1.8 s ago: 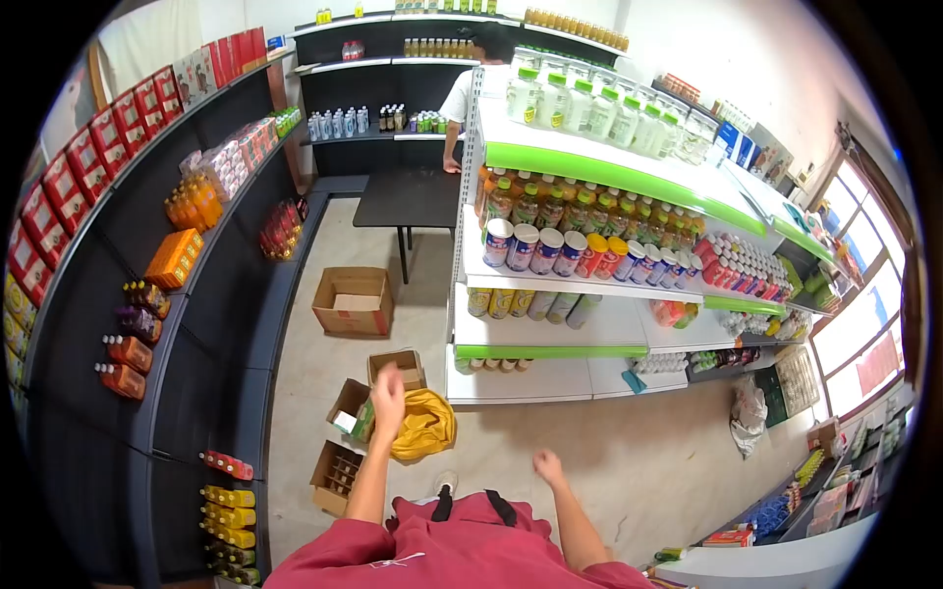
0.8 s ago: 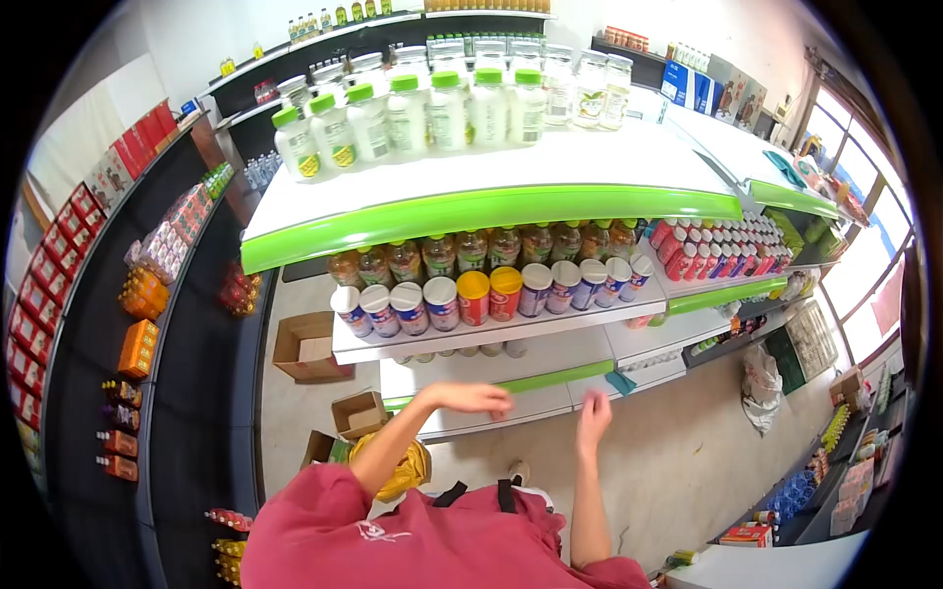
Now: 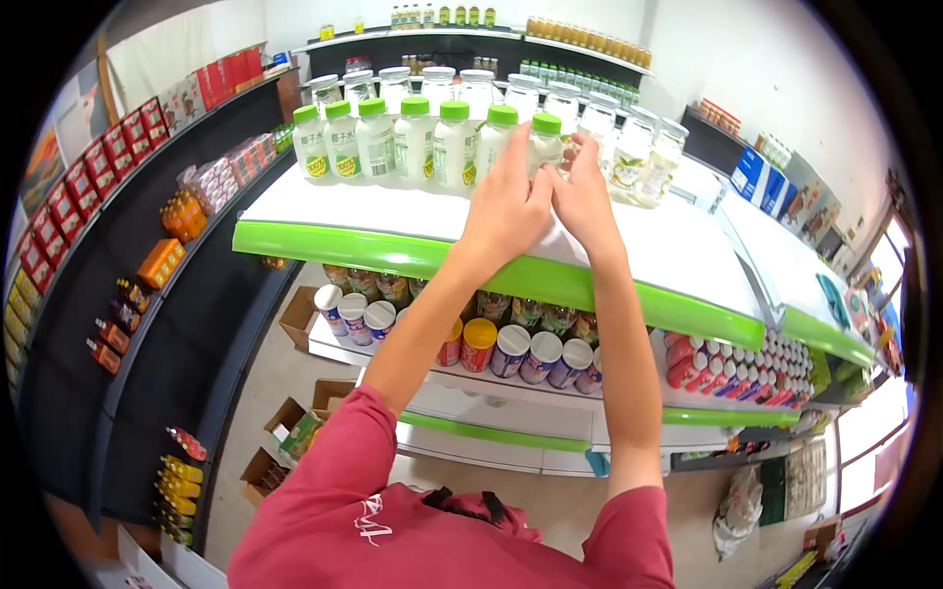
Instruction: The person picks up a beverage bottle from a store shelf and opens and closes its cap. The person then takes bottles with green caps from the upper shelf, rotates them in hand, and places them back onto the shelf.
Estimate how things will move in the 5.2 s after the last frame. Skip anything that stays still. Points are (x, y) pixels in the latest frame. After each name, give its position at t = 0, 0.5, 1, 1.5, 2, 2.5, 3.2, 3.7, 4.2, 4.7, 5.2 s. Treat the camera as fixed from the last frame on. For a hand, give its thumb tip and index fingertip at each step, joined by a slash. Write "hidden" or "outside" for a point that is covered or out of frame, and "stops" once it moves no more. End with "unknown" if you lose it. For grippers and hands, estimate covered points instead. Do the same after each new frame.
white bottle with green cap: (544, 149) (546, 151) (554, 159) (573, 246) (482, 386) (210, 436) (89, 551) hidden hidden hidden hidden
left hand: (536, 172)/(522, 125) (545, 185)/(535, 153) (541, 183)/(537, 153) (534, 264)/(551, 199) (459, 397)/(471, 352) (190, 461)/(187, 415) unknown
right hand: (547, 162)/(574, 136) (535, 176)/(565, 153) (538, 165)/(573, 154) (558, 282)/(574, 224) (471, 419)/(477, 364) (206, 450)/(203, 418) (89, 552)/(84, 542) unknown

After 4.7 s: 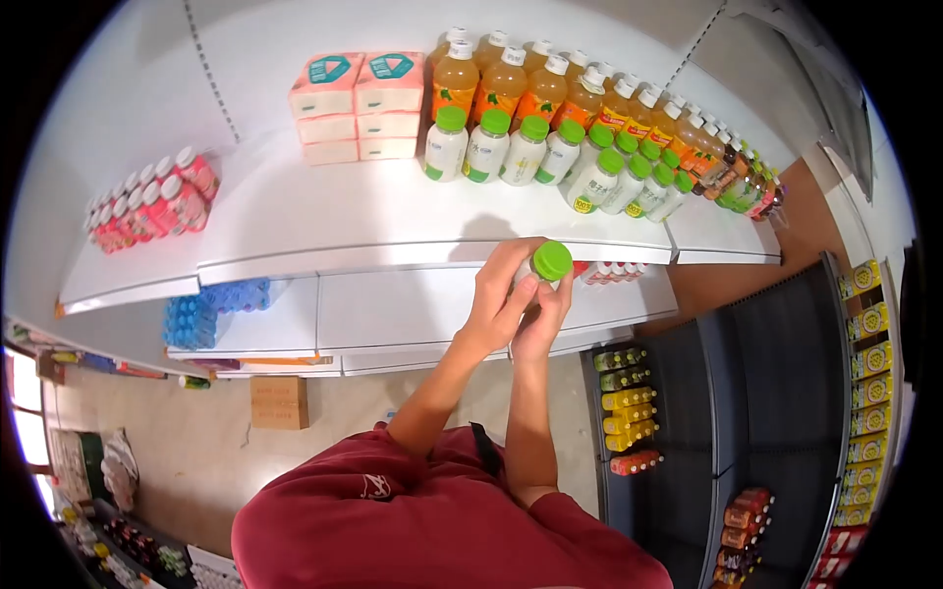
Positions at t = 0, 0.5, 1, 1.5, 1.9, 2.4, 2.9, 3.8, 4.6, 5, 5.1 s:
white bottle with green cap: (544, 271) (564, 205) (570, 185) (570, 175) (571, 181) (571, 181) (571, 181) hidden hidden hidden hidden
left hand: (538, 278)/(543, 243) (550, 211)/(558, 175) (558, 210)/(550, 171) (566, 204)/(552, 170) (613, 205)/(610, 256) (684, 245)/(627, 300) (703, 307)/(644, 318) outside outside unknown
right hand: (547, 279)/(543, 252) (563, 207)/(570, 193) (559, 197)/(589, 182) (576, 214)/(588, 196) (640, 229)/(638, 212) (678, 263)/(677, 254) (693, 328)/(689, 318) outside outside outside unknown

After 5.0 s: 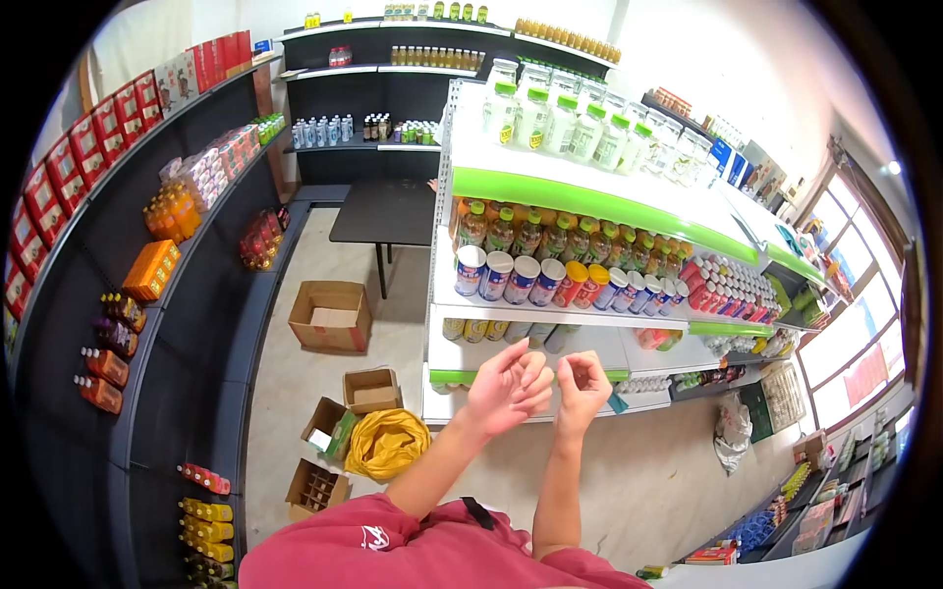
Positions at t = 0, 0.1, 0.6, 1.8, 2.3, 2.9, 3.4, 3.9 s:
white bottle with green cap: (635, 149) (635, 149) (635, 149) (635, 149) (635, 144) (645, 150) (667, 228) (583, 245)
left hand: (524, 339)/(518, 380) (527, 305)/(535, 348) (640, 196)/(637, 213) (648, 161)/(640, 132) (641, 172)/(638, 143) (656, 155)/(645, 139) (684, 227)/(658, 193) (614, 267)/(563, 228)
right hand: (560, 359)/(566, 363) (572, 338)/(577, 342) (684, 247)/(678, 251) (660, 149)/(665, 138) (645, 153)/(645, 147) (648, 156)/(651, 152) (677, 236)/(668, 204) (623, 253)/(570, 225)

